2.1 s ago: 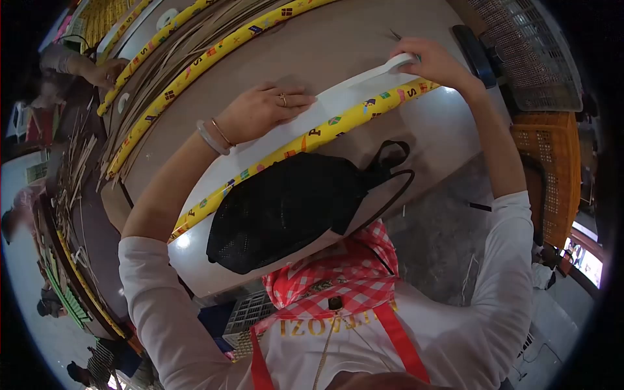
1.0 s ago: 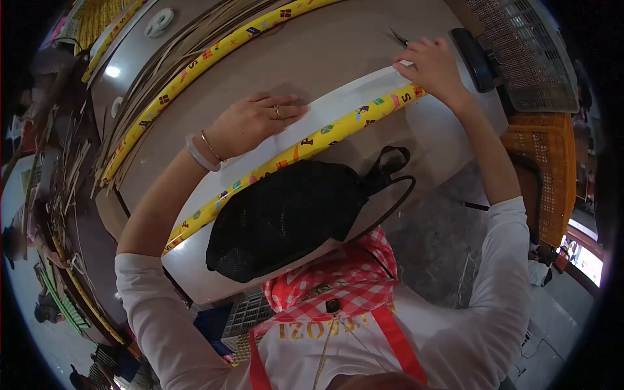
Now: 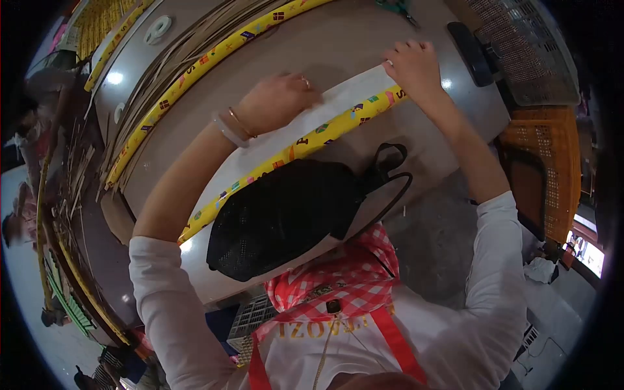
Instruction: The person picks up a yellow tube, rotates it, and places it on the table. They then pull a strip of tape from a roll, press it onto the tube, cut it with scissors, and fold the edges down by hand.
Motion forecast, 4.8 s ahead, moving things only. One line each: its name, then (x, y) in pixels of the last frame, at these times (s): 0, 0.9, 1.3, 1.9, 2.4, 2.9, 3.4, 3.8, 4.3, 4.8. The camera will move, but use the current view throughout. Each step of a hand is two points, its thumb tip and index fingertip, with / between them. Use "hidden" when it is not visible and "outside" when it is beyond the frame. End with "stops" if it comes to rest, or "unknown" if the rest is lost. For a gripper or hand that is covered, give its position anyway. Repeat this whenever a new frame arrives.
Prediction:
white tape roll: hidden (406, 55) (400, 57) (409, 51) (430, 47) (434, 45) (431, 49) (429, 47) (427, 47) (440, 43)
left hand: (303, 107)/(316, 101) (335, 99)/(351, 88) (350, 91)/(363, 82) (364, 84)/(382, 73) (368, 83)/(387, 70) (369, 82)/(387, 68) (371, 82)/(385, 68) (375, 81)/(389, 66) (374, 81)/(396, 67) (368, 83)/(383, 67)
right hand: (390, 62)/(392, 60) (410, 62)/(405, 50) (403, 64)/(398, 52) (416, 58)/(410, 48) (435, 52)/(433, 43) (423, 51)/(435, 48) (423, 52)/(436, 45) (421, 51)/(432, 43) (422, 53)/(433, 45) (431, 49)/(442, 39)

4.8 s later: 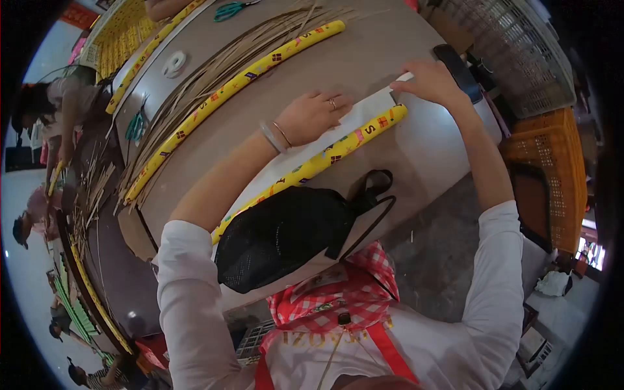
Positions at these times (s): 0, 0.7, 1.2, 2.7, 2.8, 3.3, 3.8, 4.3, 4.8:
teal-handled scissors: (137, 123) (132, 123) (128, 116) (190, 314) (192, 306) (192, 307) (185, 320) (397, 205) (447, 146)
left hand: (336, 125)/(350, 110) (137, 129)/(132, 132) (139, 114)/(125, 126) (195, 314)/(189, 305) (199, 306)/(190, 301) (198, 305)/(188, 302) (187, 335)/(174, 305) (375, 238)/(385, 198) (367, 116)/(367, 108)
right hand: (396, 86)/(409, 73) (436, 131)/(432, 122) (429, 130)/(426, 129) (429, 130)/(428, 124) (429, 130)/(428, 124) (429, 130)/(427, 123) (450, 180)/(436, 177) (427, 211)/(392, 194) (451, 166)/(443, 139)

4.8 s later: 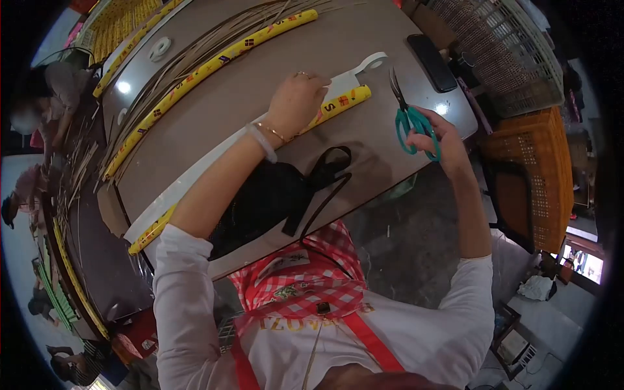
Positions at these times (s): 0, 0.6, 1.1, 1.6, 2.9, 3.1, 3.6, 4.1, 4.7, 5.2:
teal-handled scissors: (409, 119) (411, 126) (395, 94) (384, 93) (381, 95) (381, 95) (389, 97) (393, 96) (392, 101) (391, 106)
white tape roll: hidden hidden hidden hidden hidden hidden hidden (81, 278) (81, 278) (99, 251)
left hand: (325, 90)/(328, 84) (335, 80)/(339, 80) (331, 84)/(340, 83) (327, 86)/(346, 84) (332, 85)/(347, 82) (331, 85)/(347, 82) (330, 87)/(349, 81) (327, 92)/(342, 78) (128, 237)/(124, 229) (106, 242)/(104, 243)
right hand: (413, 138)/(406, 114) (416, 140)/(422, 115) (403, 102)/(392, 87) (390, 103)/(383, 82) (388, 101)/(378, 82) (388, 100)/(376, 82) (396, 109)/(392, 84) (407, 114)/(403, 90) (334, 105)/(328, 92) (251, 179)/(229, 167)

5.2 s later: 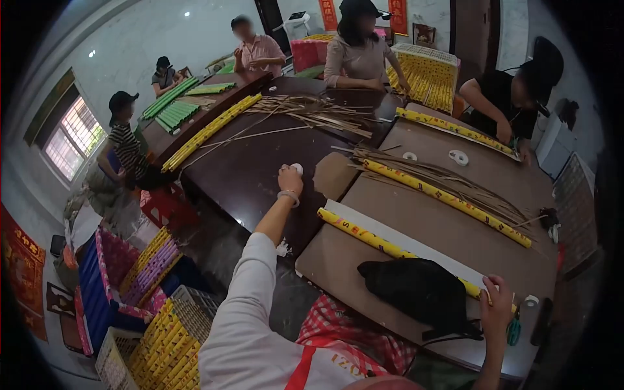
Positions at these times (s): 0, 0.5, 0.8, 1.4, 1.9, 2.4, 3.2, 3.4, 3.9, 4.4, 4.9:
white tape roll: (295, 170) (437, 285) (460, 303) (507, 325) (518, 323) (528, 336) stops
left hand: (297, 174)/(294, 170) (407, 299)/(423, 292) (413, 310)/(436, 294) (392, 289)/(399, 283) (386, 285)/(392, 281) (380, 280)/(385, 275) (365, 265)/(370, 261) (390, 238)/(390, 232) (417, 247)/(411, 238) (406, 238)/(398, 231) (387, 228)/(385, 223)
right hand: (485, 295)/(487, 281) (427, 310)/(436, 296) (440, 326)/(454, 314) (504, 331)/(504, 330) (506, 335)/(511, 333) (523, 343)/(528, 341) (497, 290)/(497, 287) (469, 264)/(469, 265) (452, 264)/(455, 262) stops

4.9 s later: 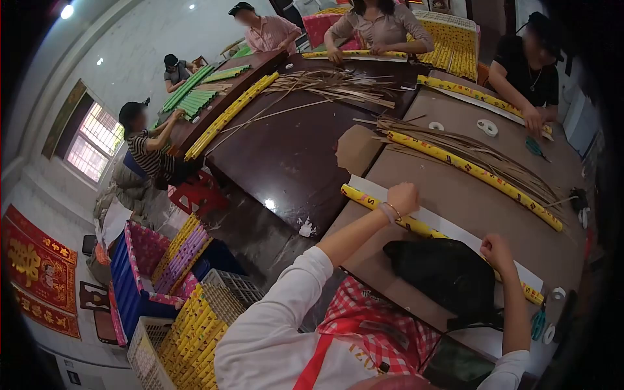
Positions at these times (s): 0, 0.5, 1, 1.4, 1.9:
left hand: (415, 205)/(412, 200) (385, 175)/(384, 171) (384, 175)/(384, 168) (398, 181)/(400, 175) (397, 198)/(402, 193)
right hand: (482, 251)/(485, 248) (483, 249)/(484, 248) (459, 213)/(459, 211) (408, 204)/(410, 196) (406, 201)/(405, 197)

